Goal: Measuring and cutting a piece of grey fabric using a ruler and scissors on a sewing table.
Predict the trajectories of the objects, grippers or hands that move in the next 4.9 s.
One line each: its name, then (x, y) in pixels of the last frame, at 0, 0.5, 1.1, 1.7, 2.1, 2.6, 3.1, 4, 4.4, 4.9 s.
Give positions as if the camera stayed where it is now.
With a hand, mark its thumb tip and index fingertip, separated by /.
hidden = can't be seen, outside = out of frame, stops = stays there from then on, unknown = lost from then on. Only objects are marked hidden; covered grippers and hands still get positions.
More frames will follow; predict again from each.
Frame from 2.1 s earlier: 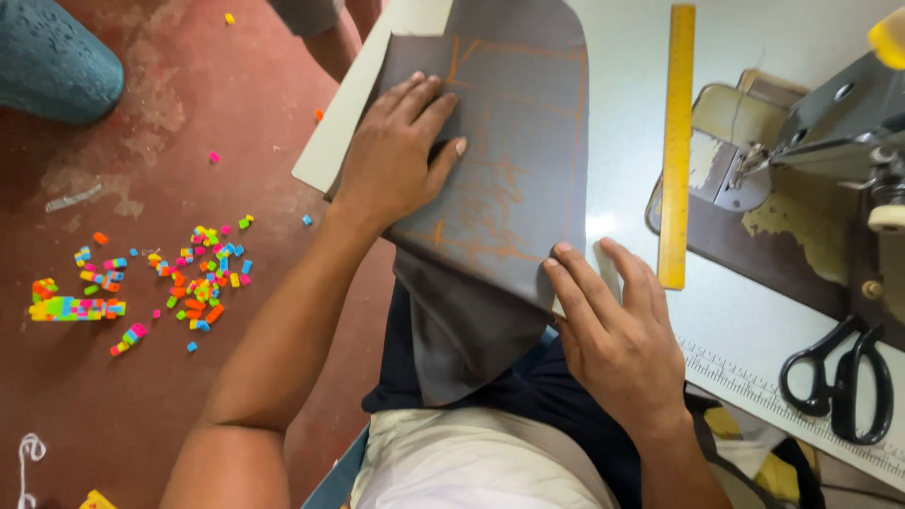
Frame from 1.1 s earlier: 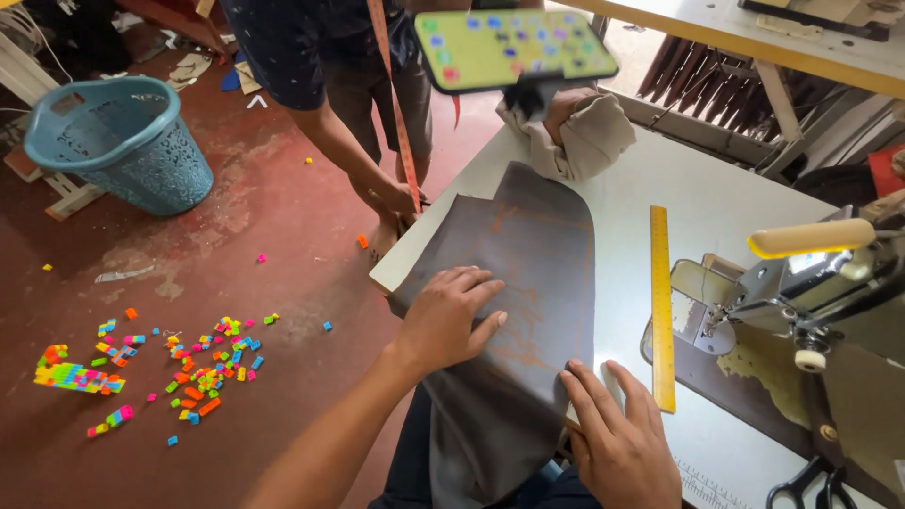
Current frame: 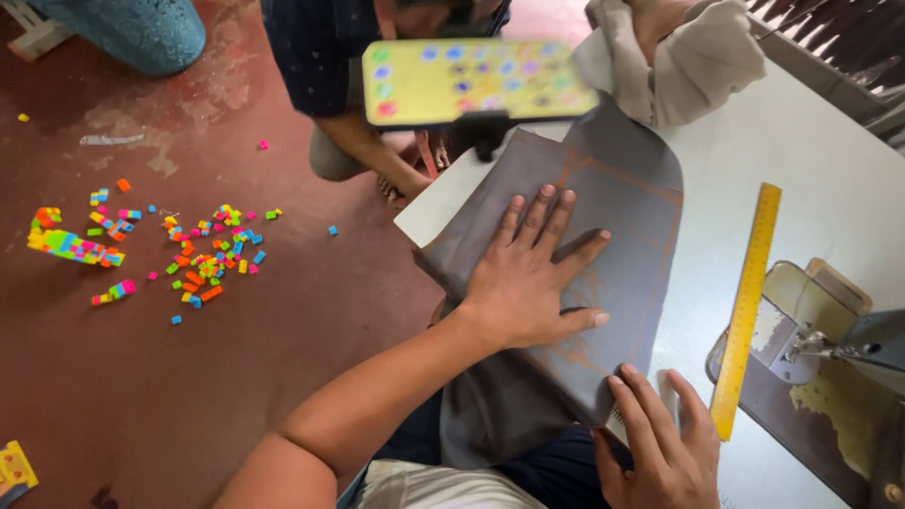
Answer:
grey fabric with orange chalk marks: (566, 276) (565, 269) (572, 276) (590, 266) (589, 265) (587, 276) (581, 272) (590, 281) (594, 279) (597, 284)
left hand: (606, 316)/(607, 229) (606, 314)/(607, 228) (598, 302)/(602, 223) (578, 279)/(578, 202) (592, 299)/(597, 215) (598, 302)/(606, 212) (594, 302)/(600, 215) (602, 288)/(598, 221) (643, 260)/(660, 203) (617, 321)/(642, 283)
right hand: (597, 424)/(614, 379) (598, 423)/(614, 374) (603, 428)/(625, 384) (611, 416)/(631, 378) (611, 416)/(630, 379) (608, 435)/(634, 388) (598, 437)/(626, 390) (610, 431)/(635, 393) (614, 433)/(637, 393) (624, 428)/(640, 389)

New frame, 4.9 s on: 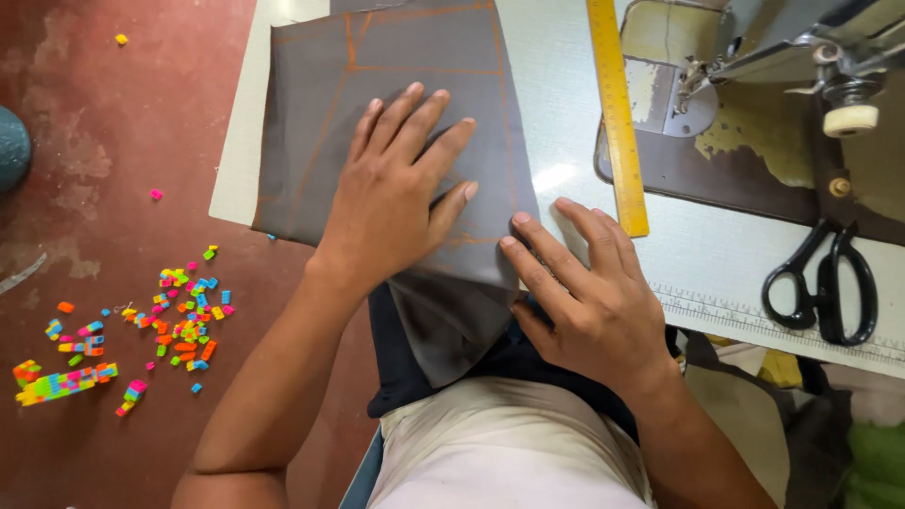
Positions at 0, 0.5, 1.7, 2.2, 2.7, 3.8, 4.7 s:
grey fabric with orange chalk marks: (410, 156) (401, 152) (411, 157) (413, 156) (411, 159) (412, 178) (411, 154)
left hand: (466, 180)/(465, 122) (423, 196)/(392, 120) (435, 193)/(405, 116) (441, 193)/(410, 112) (467, 209)/(439, 102) (465, 214)/(440, 109) (470, 224)/(443, 112)
right hand: (515, 286)/(506, 241) (505, 289)/(503, 244) (504, 301)/(505, 261) (505, 303)/(504, 262) (490, 396)/(483, 345) (499, 373)/(487, 312) (505, 325)/(517, 254)

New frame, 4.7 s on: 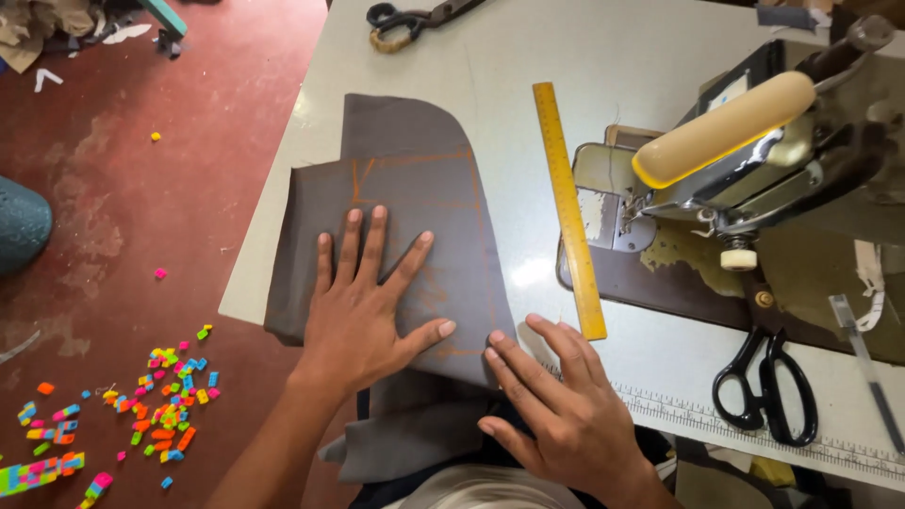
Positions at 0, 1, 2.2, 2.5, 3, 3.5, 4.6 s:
left hand: (450, 325)/(428, 233) (430, 308)/(408, 232) stops

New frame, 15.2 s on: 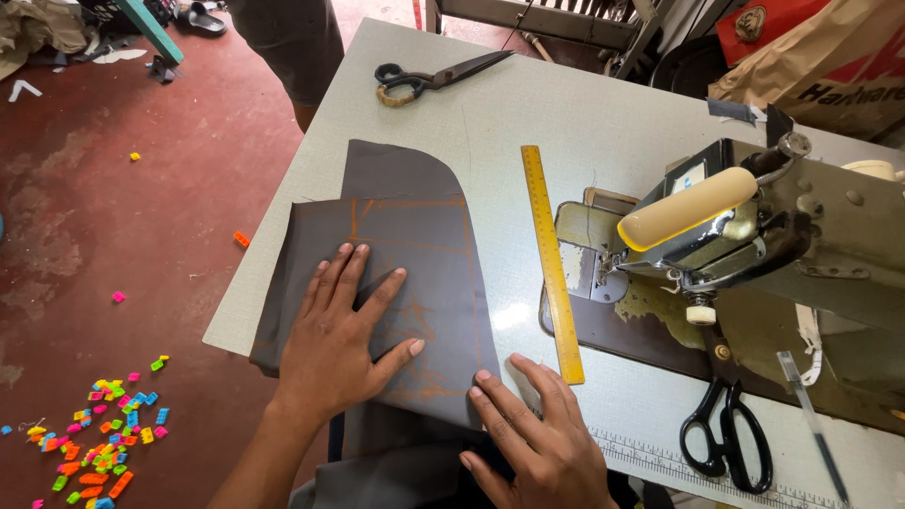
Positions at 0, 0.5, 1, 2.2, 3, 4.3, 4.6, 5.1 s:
left hand: (420, 342)/(402, 271) (420, 343)/(402, 271) (420, 342)/(402, 271) (412, 330)/(393, 264) (394, 325)/(376, 258) stops

